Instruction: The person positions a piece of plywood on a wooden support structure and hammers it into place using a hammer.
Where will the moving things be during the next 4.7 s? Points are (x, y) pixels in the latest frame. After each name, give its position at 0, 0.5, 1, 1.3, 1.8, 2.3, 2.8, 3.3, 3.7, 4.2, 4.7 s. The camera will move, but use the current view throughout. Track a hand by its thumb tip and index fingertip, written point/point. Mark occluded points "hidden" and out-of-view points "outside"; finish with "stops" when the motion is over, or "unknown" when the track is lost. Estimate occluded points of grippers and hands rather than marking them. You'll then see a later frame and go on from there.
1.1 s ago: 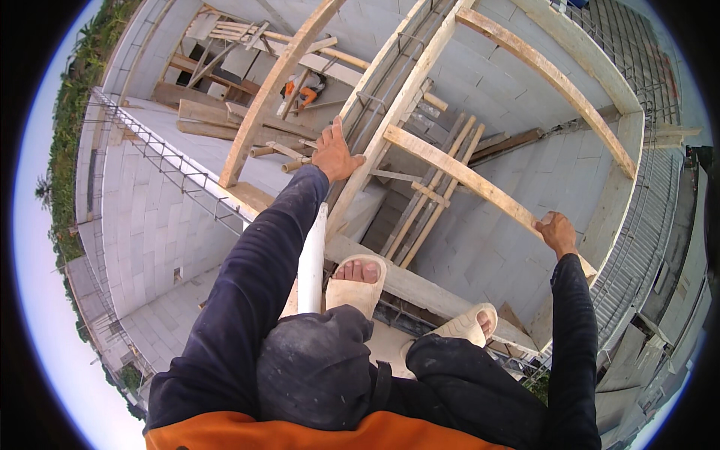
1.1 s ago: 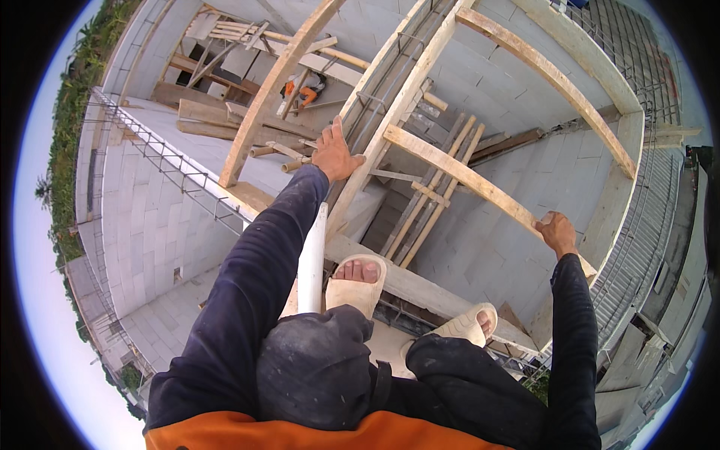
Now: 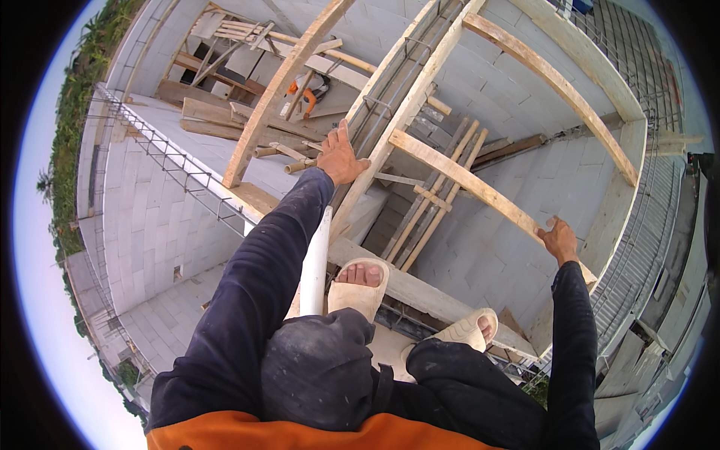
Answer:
right hand: (537, 230)/(550, 225) (536, 230)/(547, 230) (536, 231)/(548, 231) (537, 231)/(548, 229) (536, 230)/(549, 221) (536, 231)/(548, 222) (536, 230)/(548, 227) (536, 230)/(548, 219) (472, 241)/(482, 238) (444, 237)/(459, 221) (423, 219)/(441, 203)

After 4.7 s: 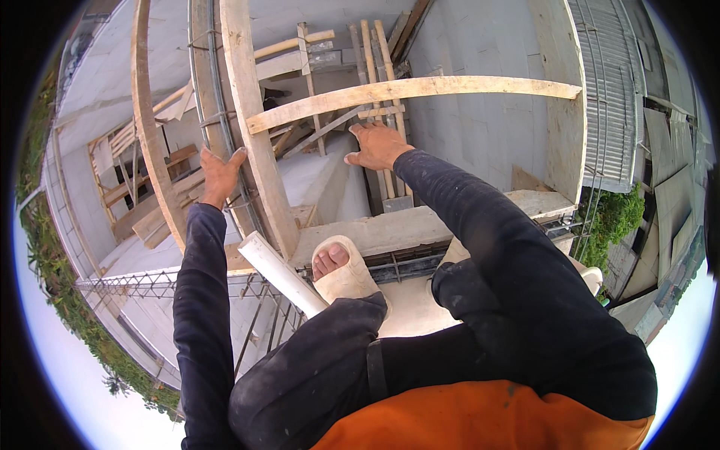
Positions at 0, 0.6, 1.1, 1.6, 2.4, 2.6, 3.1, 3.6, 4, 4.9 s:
plywood sheet with a hole: hidden hidden hidden hidden hidden (280, 131) (318, 131) (329, 149) (328, 145) (381, 154)
right hand: (351, 159)/(358, 130) (343, 160)/(352, 132) (351, 155)/(360, 131) (342, 157)/(352, 131) (341, 158)/(354, 133) (338, 157)/(358, 134) (338, 142)/(365, 153) (357, 160)/(371, 169) (357, 160)/(359, 163) (415, 160)/(421, 164)

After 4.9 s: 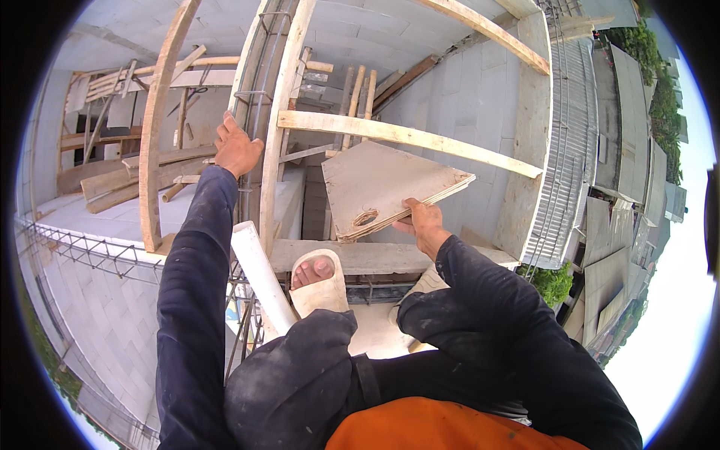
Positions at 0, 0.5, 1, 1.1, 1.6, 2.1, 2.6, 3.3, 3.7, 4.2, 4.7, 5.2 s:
plywood sheet with a hole: (385, 186) (484, 236) (523, 265) (545, 272) (590, 290) (668, 199) (625, 160) (683, 122) (538, 70) outside (504, 17) (551, 139)
left hand: (254, 141)/(223, 113) (253, 140)/(220, 113) (467, 212)/(494, 137) (462, 296)/(523, 211) (457, 291)/(501, 263) unknown
right hand: (406, 199)/(406, 204) (518, 246)/(511, 250) (564, 276)/(550, 282) (579, 278)/(561, 286) (642, 270)/(608, 279) (535, 230)/(533, 217) (634, 242)/(627, 201) unknown

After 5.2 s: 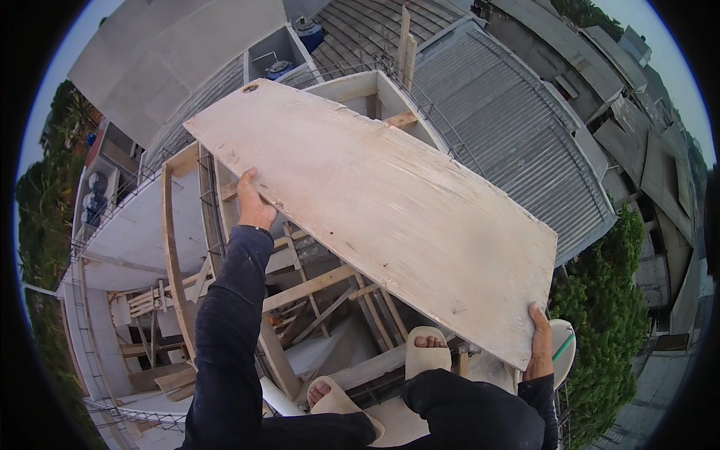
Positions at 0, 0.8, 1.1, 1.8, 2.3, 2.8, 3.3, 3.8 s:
plywood sheet with a hole: (388, 208) (468, 199) (460, 199) (436, 201) (436, 220) (433, 218) (428, 227) (431, 224)
left hand: (254, 168)/(263, 163) (367, 148)/(369, 148) (362, 142)/(363, 141) (367, 198)/(361, 201) (381, 231)/(374, 220) (392, 244)/(392, 236) (397, 247)/(392, 240) (394, 261)/(381, 247)
right hand: (530, 305)/(522, 298) (560, 312)/(553, 306) (542, 306)/(535, 300) (485, 319)/(472, 314) (478, 318)/(463, 324) (486, 339)/(486, 338) (473, 355)/(484, 345) (456, 376)/(465, 375)

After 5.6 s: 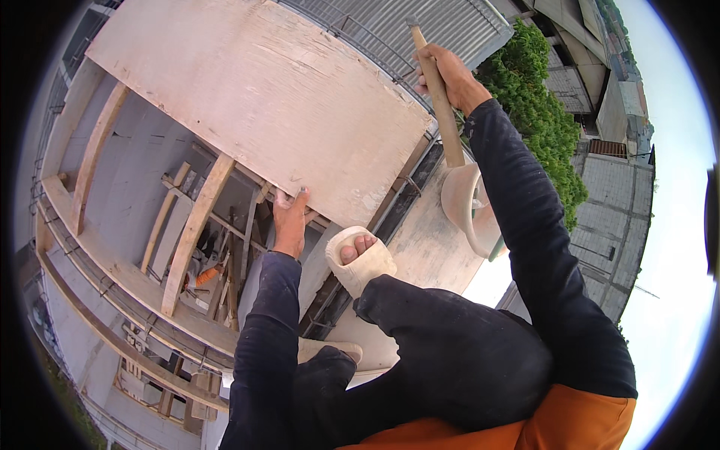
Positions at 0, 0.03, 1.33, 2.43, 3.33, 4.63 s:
plywood sheet with a hole: (270, 101) (269, 104) (235, 76) hidden (214, 65) (259, 90)
wooden-handled hatchet hammer: (435, 90) (432, 90) (369, 170) (128, 159) (126, 173) (288, 176)
left hand: (306, 186)/(291, 176) (306, 186)/(293, 177) (335, 209)/(334, 211) unknown
right hand: (417, 49)/(413, 62) (415, 45)/(409, 59) (377, 164)/(376, 144) (167, 152)/(167, 143) (177, 149)/(176, 139) (327, 158)/(346, 162)

